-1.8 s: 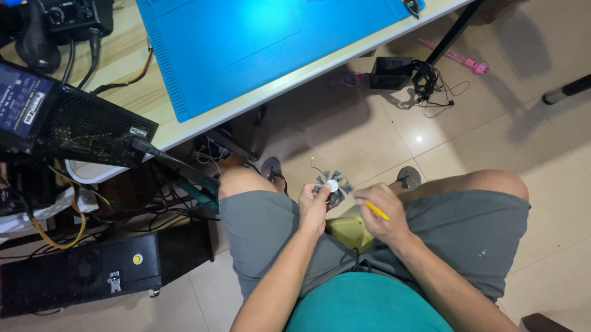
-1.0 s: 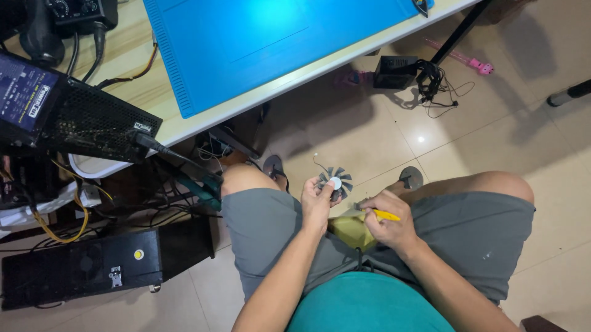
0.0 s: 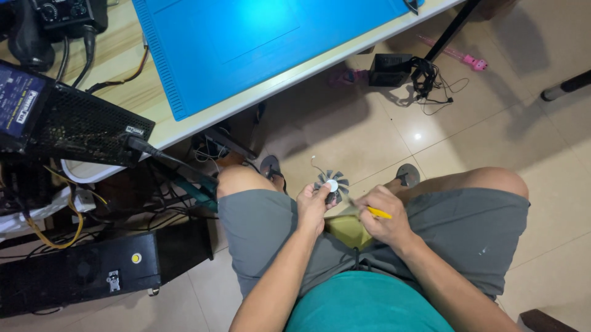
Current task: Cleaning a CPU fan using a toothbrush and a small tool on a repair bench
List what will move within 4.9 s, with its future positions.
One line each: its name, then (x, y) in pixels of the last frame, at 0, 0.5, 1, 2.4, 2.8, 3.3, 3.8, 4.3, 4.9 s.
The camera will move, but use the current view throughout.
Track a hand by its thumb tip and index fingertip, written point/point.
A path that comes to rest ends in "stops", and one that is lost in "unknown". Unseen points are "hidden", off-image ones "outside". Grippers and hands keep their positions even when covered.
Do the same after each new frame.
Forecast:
small yellow-handled brush: (371, 209) (370, 211) (376, 210) (373, 202) (372, 207) (370, 207) (373, 206) (375, 202) (382, 200)
right hand: (359, 204)/(355, 205) (359, 206)/(355, 209) (363, 203)/(358, 205) (362, 199)/(357, 198) (361, 197)/(354, 196) (361, 202)/(355, 202) (359, 200)/(353, 200) (362, 199)/(357, 196) (370, 196)/(367, 193)

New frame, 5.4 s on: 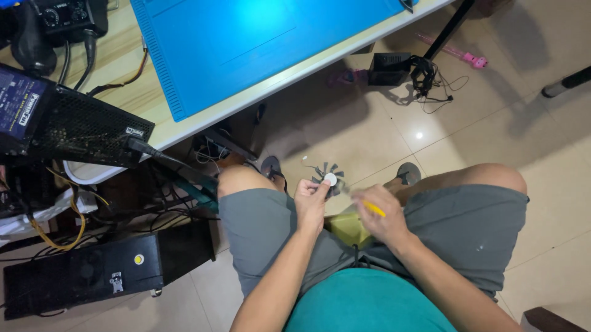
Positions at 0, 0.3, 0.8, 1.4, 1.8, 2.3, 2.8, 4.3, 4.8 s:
small black cooling fan: (330, 180) (332, 178) (323, 184) (319, 182) (303, 155) (229, 64) (222, 59) (249, 83) (244, 32)
small yellow-handled brush: (368, 204) (391, 188) (374, 196) (380, 182) (389, 145) outside outside outside outside
left hand: (326, 181)/(318, 186) (329, 180)/(317, 175) (320, 186)/(315, 180) (314, 180)/(311, 174) (293, 151)/(292, 145) (213, 63)/(212, 60) (208, 53)/(208, 54) (222, 72)/(239, 80) (231, 21)/(239, 25)
right hand: (358, 198)/(356, 195) (385, 184)/(381, 175) (366, 193)/(363, 175) (379, 186)/(374, 180) (395, 163)/(386, 152) (275, 40)/(262, 27) outside (351, 183)/(372, 182) (358, 119)/(365, 128)

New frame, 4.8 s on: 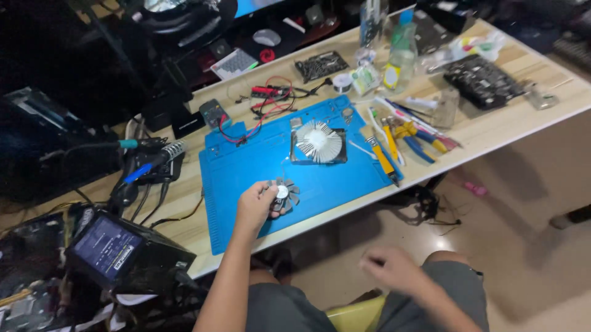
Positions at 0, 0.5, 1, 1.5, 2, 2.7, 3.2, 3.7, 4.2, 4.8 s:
small black cooling fan: (282, 193) (287, 193) (289, 198) (287, 202) (286, 203) (286, 201) (285, 203) (283, 202) (287, 206) (287, 205)
white toothbrush: (381, 135) (377, 138) (380, 139) (331, 219) (314, 212) (310, 211) (309, 208) (311, 216) (317, 213) (332, 225)
left hand: (275, 186)/(279, 187) (287, 195)/(275, 182) (282, 196)/(273, 187) (281, 198)/(276, 179) (276, 200)/(282, 186) (280, 190)/(283, 187) (280, 191)/(281, 188) (278, 189)/(280, 187) (283, 195)/(284, 190) (282, 194)/(282, 189)
right hand: (361, 262)/(367, 270) (385, 164)/(384, 156) (391, 154)/(402, 158) (358, 238)/(352, 233) (331, 235)/(323, 217) (326, 242)/(320, 219) (328, 237)/(319, 217) (332, 244)/(322, 226) (332, 237)/(325, 220) (347, 249)/(340, 229)

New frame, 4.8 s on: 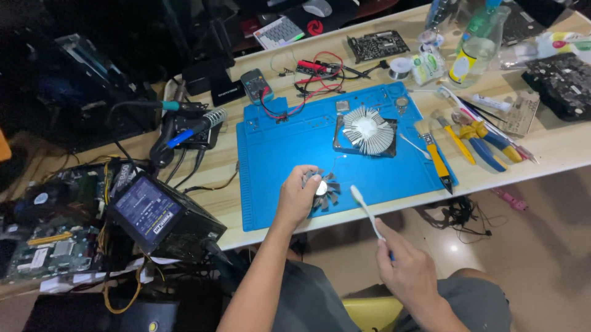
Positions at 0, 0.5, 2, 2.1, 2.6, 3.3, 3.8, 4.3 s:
small black cooling fan: (321, 188) (316, 187) (327, 213) (321, 199) (311, 171) (316, 171) (316, 172) (328, 194)
white toothbrush: (371, 219) (343, 206) (362, 221) (367, 211) (343, 172) (355, 181) (345, 190) (355, 207)
left hand: (317, 176)/(317, 170) (311, 175)/(314, 169) (321, 204)/(318, 190) (316, 189)/(309, 175) (301, 155)/(304, 155) (305, 155)/(308, 151) (304, 156)/(310, 153) (317, 176)/(325, 178)
right hand: (384, 245)/(378, 223) (352, 229)/(347, 210) (381, 244)/(373, 224) (390, 237)/(380, 216) (358, 184)/(350, 174) (371, 200)/(367, 187) (358, 210)/(355, 199) (369, 230)/(364, 216)

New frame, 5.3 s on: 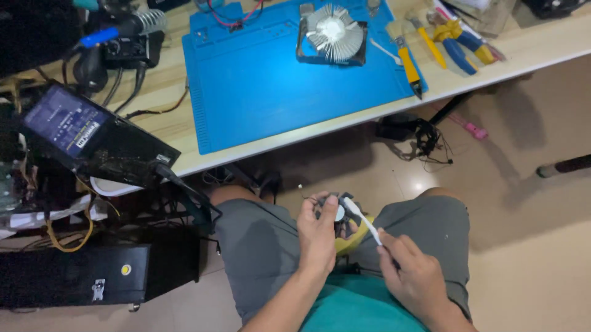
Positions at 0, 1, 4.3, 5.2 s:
small black cooling fan: (338, 213) (338, 211) (345, 191) (333, 202)
white toothbrush: (368, 226) (372, 221) (375, 180) (357, 193)
right hand: (381, 250)/(379, 235) (387, 243)/(384, 226) (352, 196)/(352, 204) (342, 213)/(339, 205)

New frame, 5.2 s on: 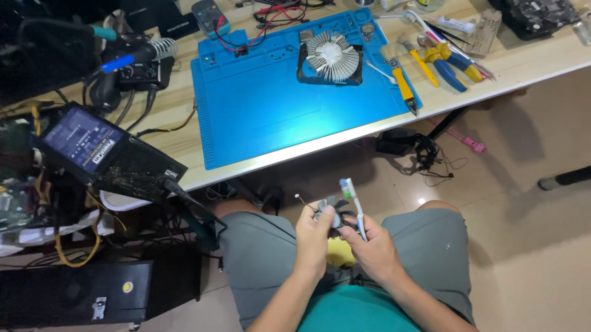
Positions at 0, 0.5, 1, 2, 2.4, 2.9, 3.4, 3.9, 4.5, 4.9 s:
small black cooling fan: (334, 218) (319, 210) (323, 211) (320, 215) (321, 214) (325, 217) (323, 212) (326, 214) (326, 215) (321, 214)
white toothbrush: (357, 208) (369, 224) (360, 216) (371, 231) (376, 232) (364, 221) (365, 228) (351, 219) (358, 220) (356, 227)
left hand: (330, 208)/(330, 204) (311, 196)/(314, 190) (316, 199)/(320, 192) (310, 193)/(322, 195) (309, 194)/(320, 191) (312, 196)/(323, 192) (313, 195)/(317, 200) (316, 196)/(318, 199) (315, 198)/(315, 200) (311, 199)/(312, 201)
right hand: (344, 229)/(341, 221) (387, 246)/(378, 229) (375, 234)/(362, 216) (390, 252)/(380, 234) (393, 251)/(381, 235) (385, 242)/(371, 224) (387, 253)/(373, 229) (371, 243)/(360, 220) (378, 247)/(368, 222) (380, 251)/(366, 227)

